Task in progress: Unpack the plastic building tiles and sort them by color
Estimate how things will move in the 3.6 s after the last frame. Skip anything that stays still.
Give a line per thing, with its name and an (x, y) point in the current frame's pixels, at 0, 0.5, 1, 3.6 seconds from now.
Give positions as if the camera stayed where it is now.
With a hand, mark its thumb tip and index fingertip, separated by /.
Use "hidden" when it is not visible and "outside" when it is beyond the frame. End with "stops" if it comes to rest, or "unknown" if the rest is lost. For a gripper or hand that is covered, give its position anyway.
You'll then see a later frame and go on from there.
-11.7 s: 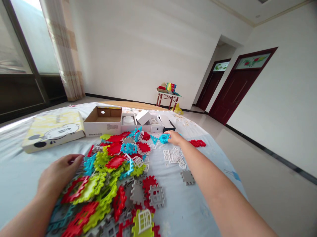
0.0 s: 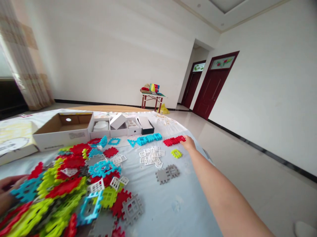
right hand: (181, 141)/(183, 136) (181, 139)/(183, 135) (134, 150)/(131, 147) (175, 142)/(173, 141)

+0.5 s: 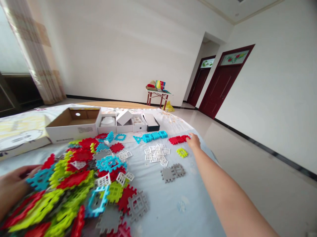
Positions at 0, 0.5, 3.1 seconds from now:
right hand: (187, 138)/(189, 133) (140, 147)/(137, 143) (181, 140)/(179, 139)

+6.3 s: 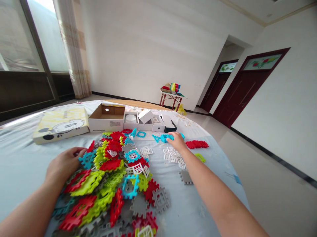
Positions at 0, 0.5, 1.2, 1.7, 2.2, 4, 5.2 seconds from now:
blue tile with round opening: (133, 156) (130, 158) (154, 148) (152, 156) (173, 134) (179, 135) (179, 135)
blue square frame tile: (141, 134) (141, 134) (141, 134) (141, 134) (141, 134) (141, 134) (152, 135)
left hand: (87, 149)/(85, 151) (87, 149)/(85, 151) (87, 149)/(86, 151) (87, 149)/(85, 151) (87, 149)/(85, 151) (77, 137)/(75, 135) (148, 132)/(148, 135)
right hand: (168, 139)/(168, 134) (129, 167)/(133, 153) (158, 154)/(149, 144) (153, 162)/(151, 152) (173, 137)/(175, 131) (196, 152)/(192, 149) (200, 152)/(195, 150)

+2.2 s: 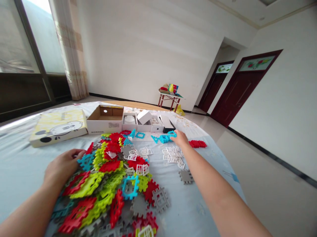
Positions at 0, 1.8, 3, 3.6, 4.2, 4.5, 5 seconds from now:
blue square frame tile: (140, 135) (140, 135) (151, 136) (149, 140) (176, 133) stops
left hand: (86, 151)/(84, 153) (75, 139)/(73, 137) (147, 133)/(146, 136) (149, 143)/(146, 136) (176, 135)/(172, 129) (153, 130)/(149, 130) (141, 144)/(141, 142)
right hand: (172, 137)/(174, 131) (194, 152)/(191, 149) (198, 152)/(194, 149) (197, 151)/(193, 149) (198, 150)/(194, 148) (196, 151)/(192, 149) (196, 151)/(191, 149)

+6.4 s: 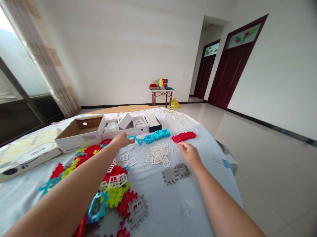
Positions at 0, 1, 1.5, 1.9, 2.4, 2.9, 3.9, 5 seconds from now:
blue open frame tile: (133, 138) (151, 138) (151, 138) hidden hidden hidden hidden hidden
white lattice window piece: (132, 162) (132, 162) (139, 148) (144, 138) (153, 151) hidden hidden hidden
white arched lattice piece: (117, 180) (117, 180) (117, 180) (117, 180) (117, 180) (117, 180) (117, 180) (150, 153)
left hand: (135, 141)/(128, 136) (135, 158)/(132, 155) (133, 156)/(132, 158) (146, 140)/(145, 137) (106, 172)/(110, 167) (108, 172)/(110, 168) (141, 160)/(140, 153) (149, 152)/(147, 149)

